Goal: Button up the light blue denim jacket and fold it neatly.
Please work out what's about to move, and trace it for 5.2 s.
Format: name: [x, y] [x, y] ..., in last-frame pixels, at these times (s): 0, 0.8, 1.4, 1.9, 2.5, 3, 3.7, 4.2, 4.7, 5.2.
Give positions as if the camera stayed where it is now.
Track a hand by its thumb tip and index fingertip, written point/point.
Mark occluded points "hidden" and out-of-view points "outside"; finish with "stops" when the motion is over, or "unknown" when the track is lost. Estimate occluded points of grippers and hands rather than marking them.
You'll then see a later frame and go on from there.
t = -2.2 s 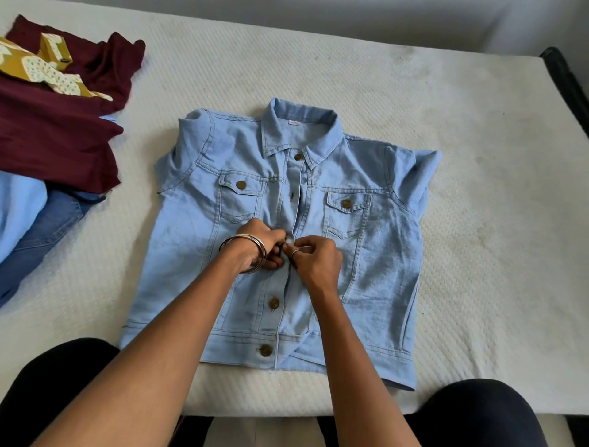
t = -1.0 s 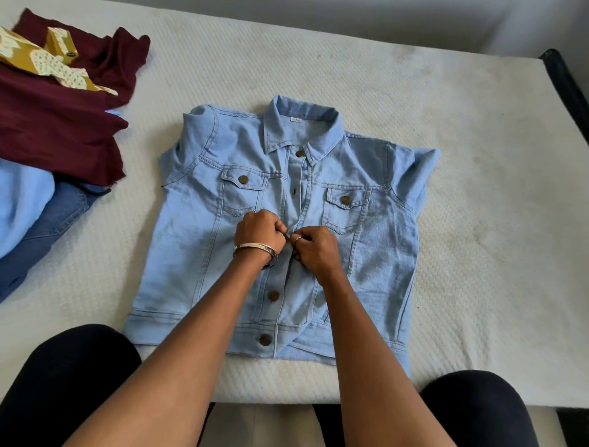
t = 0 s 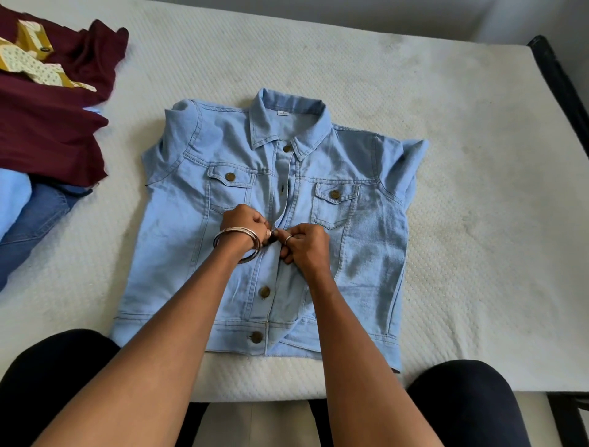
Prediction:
light blue denim jacket: [276, 230] [277, 232] [277, 232] [281, 232] [278, 232] [280, 239] [284, 292] [401, 206] outside [304, 263]
left hand: [264, 229]/[268, 232] [278, 184]/[276, 182] [278, 188]/[279, 180] [286, 183]/[285, 180] [227, 202]/[226, 194] [172, 234]/[149, 240] [241, 213]/[267, 140] [293, 142]/[240, 72] outside [103, 188]/[100, 162]
right hand: [278, 232]/[281, 242] [290, 192]/[289, 183] [283, 189]/[282, 184] [295, 190]/[290, 190] [333, 194]/[349, 190] [393, 262]/[391, 282] [388, 269]/[391, 208] unknown

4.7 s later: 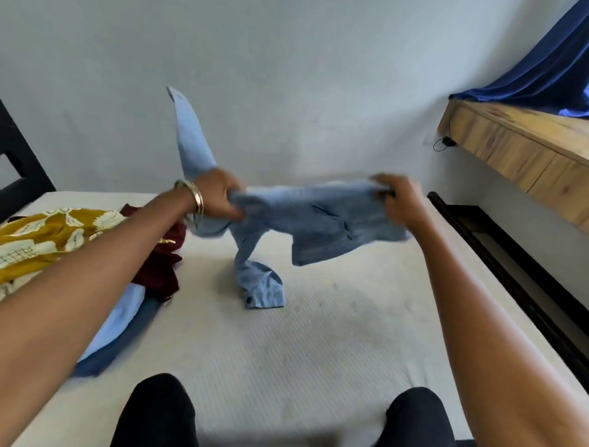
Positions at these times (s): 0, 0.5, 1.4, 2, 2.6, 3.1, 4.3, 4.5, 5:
light blue denim jacket: [299, 214] [296, 317] [276, 218] [284, 317] [293, 294] [293, 298] [299, 319] stops
left hand: [251, 220]/[241, 210] [213, 282]/[207, 274] [206, 213]/[211, 198] [201, 414]/[192, 388] [240, 279]/[240, 262] [227, 301]/[217, 301] [227, 357]/[218, 375] [225, 351]/[217, 369] [244, 341]/[236, 334]
right hand: [388, 198]/[370, 182] [373, 299]/[374, 288] [372, 239]/[355, 225] [372, 386]/[370, 392] [359, 318]/[367, 326] [366, 339]/[371, 348] [252, 307]/[263, 291] [229, 307]/[239, 287] [322, 308]/[334, 311]

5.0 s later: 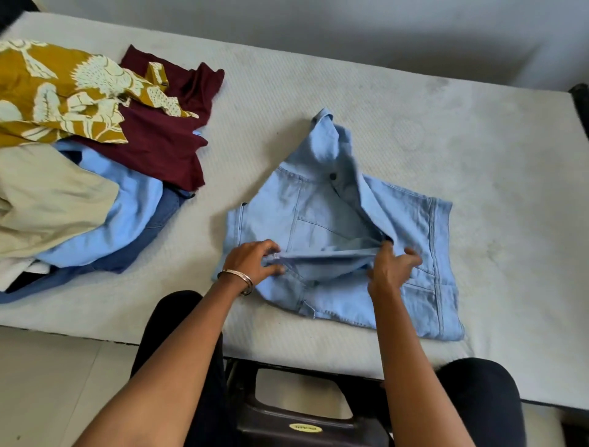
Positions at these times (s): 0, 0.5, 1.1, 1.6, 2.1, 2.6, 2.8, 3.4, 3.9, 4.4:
light blue denim jacket: [348, 247] [348, 241] [340, 242] [355, 248] [352, 253] [351, 235] [345, 244] [347, 251] [341, 245] [345, 244]
left hand: [284, 265]/[275, 253] [264, 265]/[246, 253] [291, 285]/[291, 273] [281, 238]/[286, 246] [272, 268]/[281, 274] [263, 269]/[265, 269] [266, 274]/[263, 271] [274, 278]/[247, 272] [329, 303]/[344, 273] [407, 328]/[425, 304]
right hand: [387, 244]/[401, 249] [368, 212]/[392, 223] [470, 232]/[471, 224] [492, 298]/[500, 297] [462, 319]/[509, 326] [327, 258]/[336, 253] [351, 237]/[357, 231] [345, 290]/[364, 263] [450, 305]/[478, 287] [497, 330]/[500, 332]

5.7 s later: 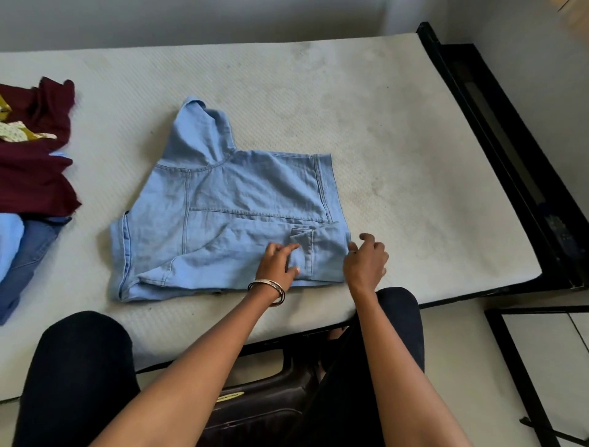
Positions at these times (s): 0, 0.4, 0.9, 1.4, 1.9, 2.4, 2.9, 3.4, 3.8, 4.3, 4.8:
light blue denim jacket: [237, 221] [234, 221] [243, 223] [236, 219] [240, 245] [232, 244] [227, 249] [237, 239] [245, 237] [232, 236] [243, 242]
left hand: [293, 270]/[293, 248] [267, 270]/[265, 251] [221, 167]/[238, 139] [203, 159]/[198, 142] [207, 237]/[227, 214] [180, 237]/[151, 232] [194, 247]/[201, 229] [160, 246]/[154, 204] [193, 179]/[183, 157] [162, 187]/[152, 195] [170, 197]/[172, 199]
right hand: [351, 246]/[358, 237] [289, 269]/[305, 238] [288, 178]/[285, 151] [317, 162]/[317, 158] [336, 225]/[328, 221] [277, 236]/[268, 223] [187, 211]/[194, 219] [313, 185]/[352, 182] [309, 202]/[314, 186] [311, 181]/[316, 196] [340, 188]/[333, 188]

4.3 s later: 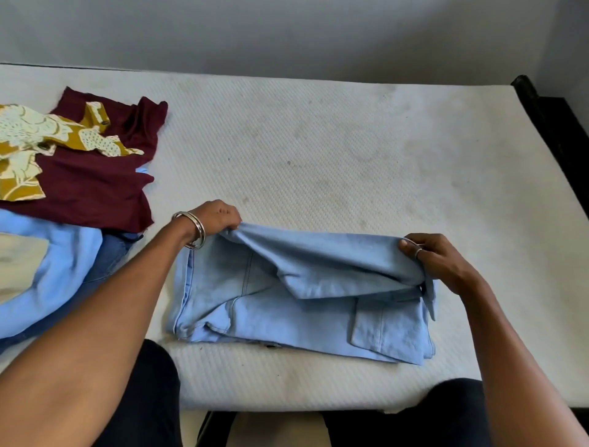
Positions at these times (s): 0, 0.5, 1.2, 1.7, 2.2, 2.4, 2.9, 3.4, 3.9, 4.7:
left hand: [240, 224]/[229, 231] [241, 230]/[240, 231] [311, 275]/[309, 260] [315, 272]/[308, 263] [331, 296]/[326, 254] [356, 261]/[355, 251] [376, 297]/[386, 280] [313, 297]/[316, 260] [266, 288]/[270, 277] [223, 225]/[218, 216]
right hand: [400, 243]/[404, 261] [425, 251]/[416, 249] [415, 260]/[433, 251] [428, 275]/[458, 283] [430, 286]/[439, 289] [439, 277]/[447, 280] [400, 283]/[397, 269] [378, 280]/[391, 258] [342, 285]/[343, 267] [252, 266]/[267, 235]

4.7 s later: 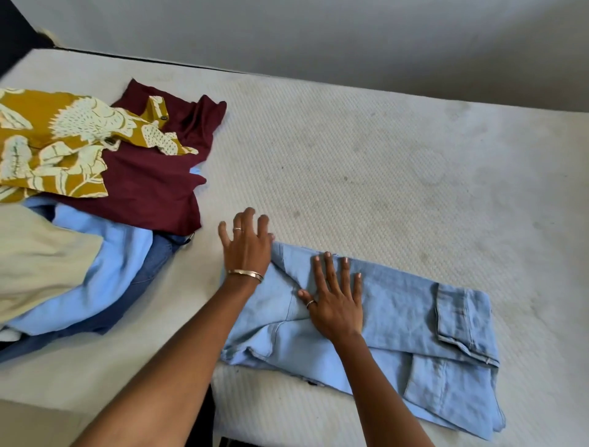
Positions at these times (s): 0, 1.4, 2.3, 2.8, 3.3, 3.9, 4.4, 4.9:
light blue denim jacket: [359, 332] [352, 339] [286, 313] [286, 308] [287, 311] [346, 350] [373, 364] [423, 357]
left hand: [273, 242]/[269, 231] [486, 333]/[436, 334] [248, 279]/[234, 269] [277, 303]/[274, 271] [262, 300]/[227, 298] [289, 191]/[294, 198] [339, 333]/[304, 317] [383, 306]/[372, 309]
right hand: [301, 292]/[318, 259] [484, 364]/[468, 343] [313, 320]/[330, 284] [295, 325]/[315, 287] [236, 406]/[276, 325] [401, 324]/[400, 299] [438, 358]/[439, 368] [498, 346]/[503, 380]

